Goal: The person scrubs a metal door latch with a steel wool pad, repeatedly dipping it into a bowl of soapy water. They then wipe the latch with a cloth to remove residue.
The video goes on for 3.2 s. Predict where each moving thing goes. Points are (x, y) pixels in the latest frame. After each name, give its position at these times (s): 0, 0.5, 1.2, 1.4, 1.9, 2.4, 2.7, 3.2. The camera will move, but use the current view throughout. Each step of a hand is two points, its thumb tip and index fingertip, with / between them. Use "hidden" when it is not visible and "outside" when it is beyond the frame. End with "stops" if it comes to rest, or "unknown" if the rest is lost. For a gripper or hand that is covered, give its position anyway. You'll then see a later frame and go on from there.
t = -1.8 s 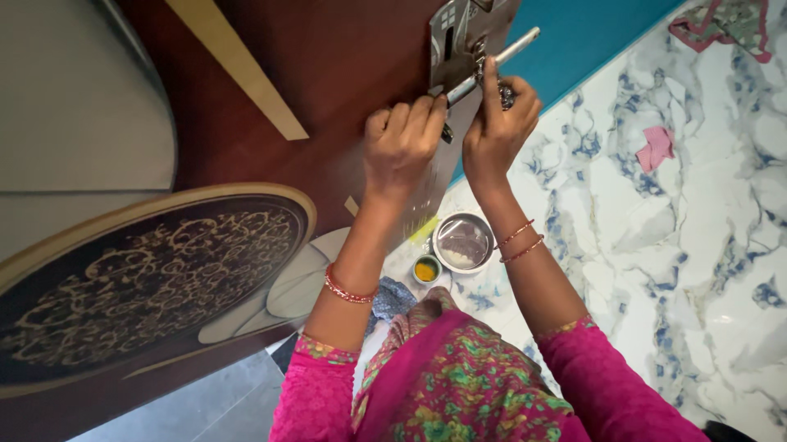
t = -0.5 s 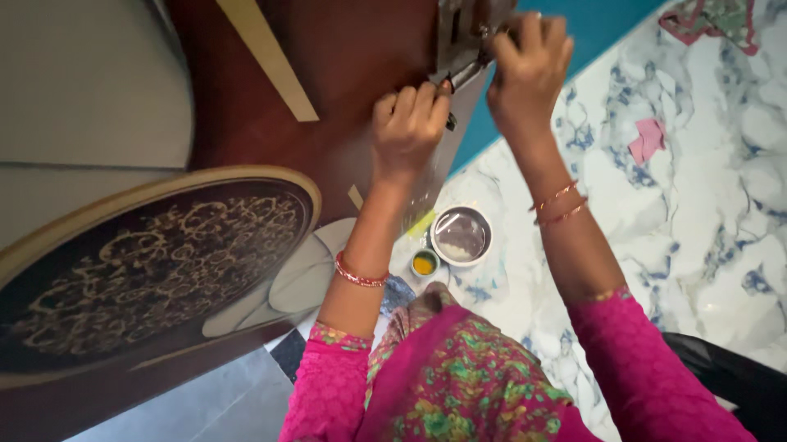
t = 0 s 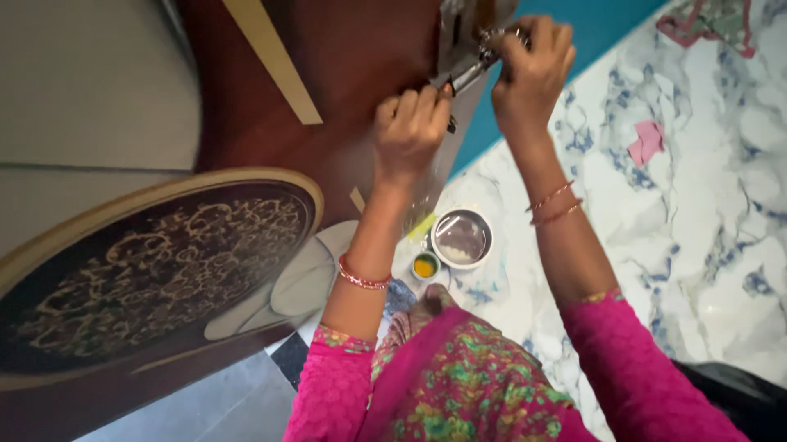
steel wool pad: (507, 39) (529, 54) (514, 58) (510, 59) (521, 51) (515, 64) (519, 65) (549, 35)
left hand: (441, 89)/(437, 107) (442, 90)/(442, 92) (442, 90)/(440, 98) (443, 89)/(441, 97) (441, 86)/(436, 107) (444, 86)/(442, 96) (444, 84)/(437, 112) (444, 88)/(440, 104)
right hand: (511, 61)/(494, 47) (524, 57)/(522, 41) (487, 45)/(496, 45) (490, 44)/(498, 43) (502, 28)/(508, 28) (498, 36)/(504, 34) (501, 35)/(507, 30) outside

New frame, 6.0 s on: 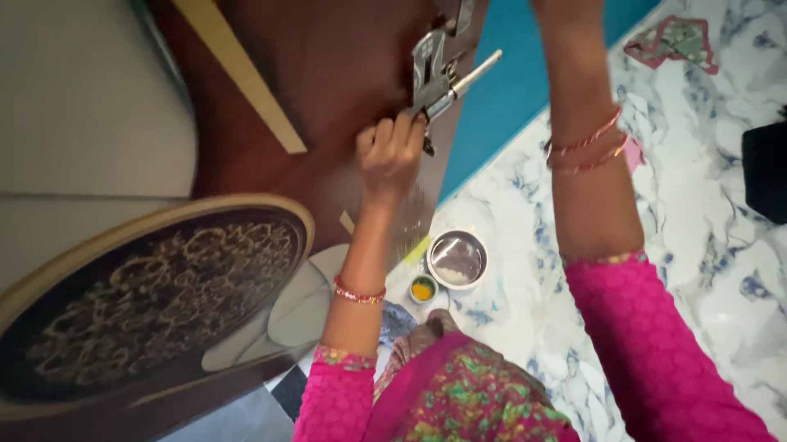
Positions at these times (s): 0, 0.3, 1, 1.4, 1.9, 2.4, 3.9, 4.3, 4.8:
steel wool pad: hidden hidden (503, 99) (511, 95) (496, 103) (517, 69) (513, 73) (495, 96) (534, 74)

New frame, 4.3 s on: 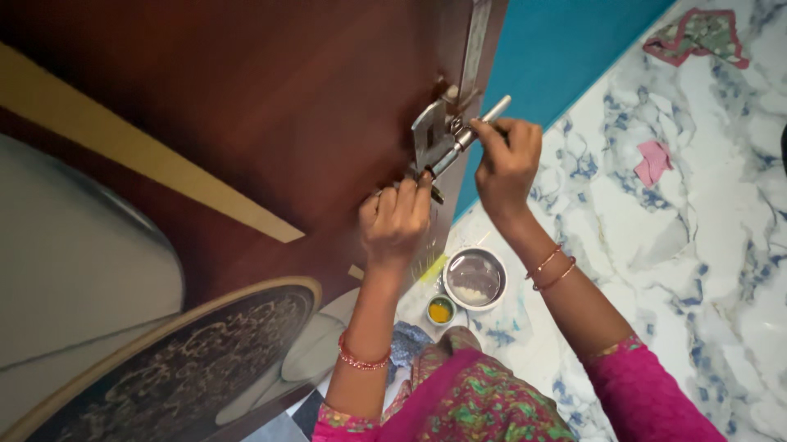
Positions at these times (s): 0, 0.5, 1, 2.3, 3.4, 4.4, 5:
steel wool pad: (489, 133) (528, 107) (489, 123) (431, 200) (500, 118) (517, 108) (511, 111)
right hand: (495, 130)/(479, 117) (511, 106)/(503, 90) (483, 122)/(474, 110) (409, 213)/(398, 219) (490, 126)/(479, 111) (497, 123)/(485, 109) (504, 114)/(496, 102)

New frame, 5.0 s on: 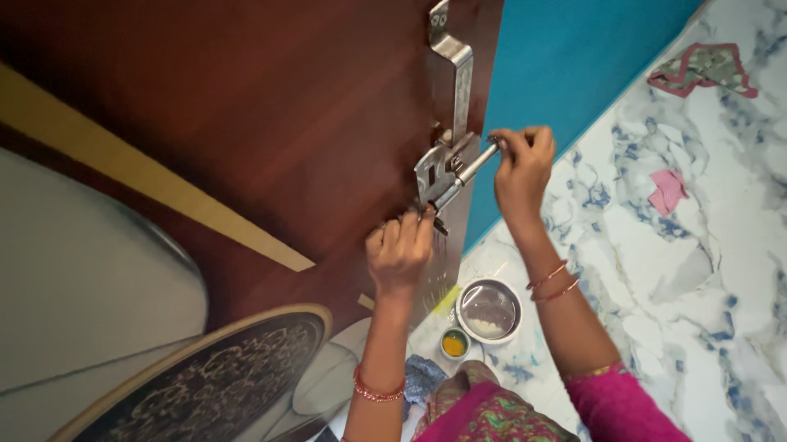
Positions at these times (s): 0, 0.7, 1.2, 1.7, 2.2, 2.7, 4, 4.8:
steel wool pad: (509, 144) (488, 168) (480, 187) (497, 172) (477, 204) (451, 188) (412, 221) (379, 243)
left hand: (420, 207)/(424, 213) (424, 215)/(428, 209) (424, 206)/(427, 213) (425, 204)/(427, 211) (425, 203)/(427, 207) (424, 203)/(424, 213) (383, 260)/(378, 251) (370, 269)/(348, 257)
right hand: (503, 147)/(494, 136) (498, 156)/(504, 147) (498, 155)/(499, 155) (509, 153)/(507, 153) (497, 172)/(501, 173) (463, 193)/(457, 184) (417, 239)/(401, 225) (395, 253)/(377, 244)

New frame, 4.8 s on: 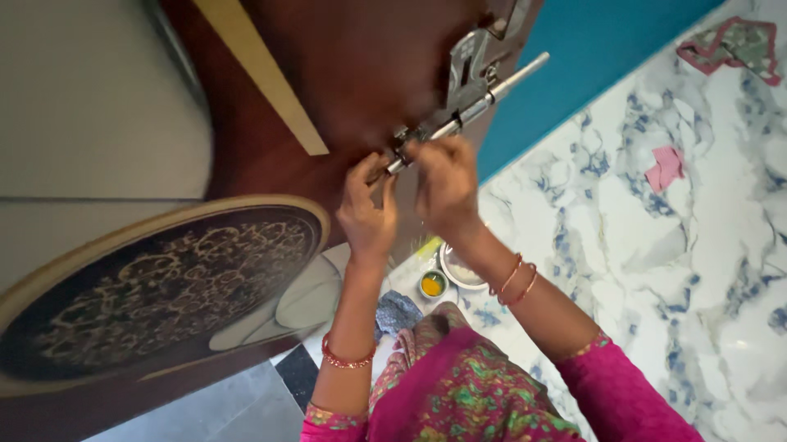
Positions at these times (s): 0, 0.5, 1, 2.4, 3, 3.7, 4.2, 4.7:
steel wool pad: (413, 142) (424, 149) (466, 133) (464, 137) (465, 136) (468, 130) (451, 124) (442, 116)
metal sliding door latch: (470, 109) (473, 117) (468, 93) (478, 93) (475, 95) (469, 103) (462, 95) (446, 78)
left hand: (389, 175)/(372, 155) (393, 180)/(382, 155) (424, 151)/(426, 120) (443, 121)/(438, 111) (444, 116)/(439, 107) (431, 171)/(435, 160) (427, 137)/(450, 126) (415, 126)/(437, 113)
right hand: (425, 159)/(413, 140) (424, 170)/(419, 151) (464, 137)/(480, 119) (467, 145)/(469, 130) (458, 138)/(471, 132) (450, 132)/(460, 106) (445, 138)/(447, 124) (434, 136)/(434, 120)

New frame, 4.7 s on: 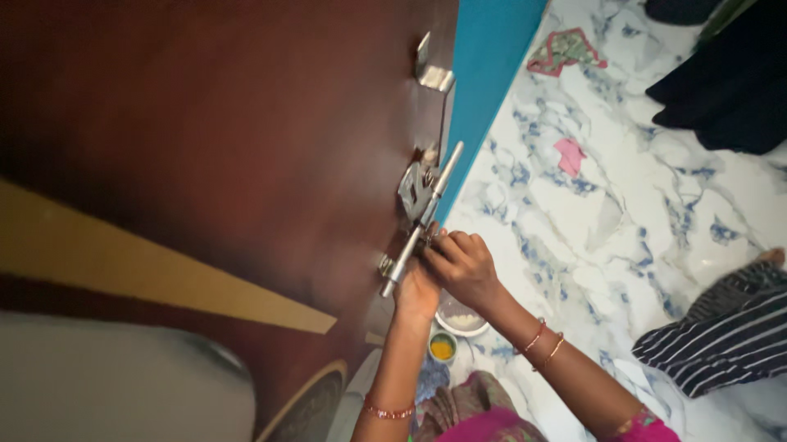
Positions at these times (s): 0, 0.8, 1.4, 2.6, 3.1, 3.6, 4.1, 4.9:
steel wool pad: (432, 239) (436, 241) (430, 246) (450, 256) (453, 265) (509, 201) (521, 205) (552, 224)
metal sliding door latch: (424, 211) (433, 206) (428, 206) (431, 203) (433, 211) (441, 215) (447, 225) (462, 228)
left hand: (406, 247)/(421, 227) (410, 239)/(427, 224) (407, 241)/(420, 227) (423, 237)/(430, 231) (428, 237)/(431, 231) (441, 257)/(446, 250) (502, 263)/(448, 219) (456, 240)/(475, 218)
right hand: (431, 258)/(427, 247) (430, 257)/(432, 248) (426, 255)/(430, 248) (438, 235)/(436, 243) (443, 240)/(434, 253) (520, 191)/(511, 184) (534, 181)/(538, 171) (550, 206)/(544, 202)

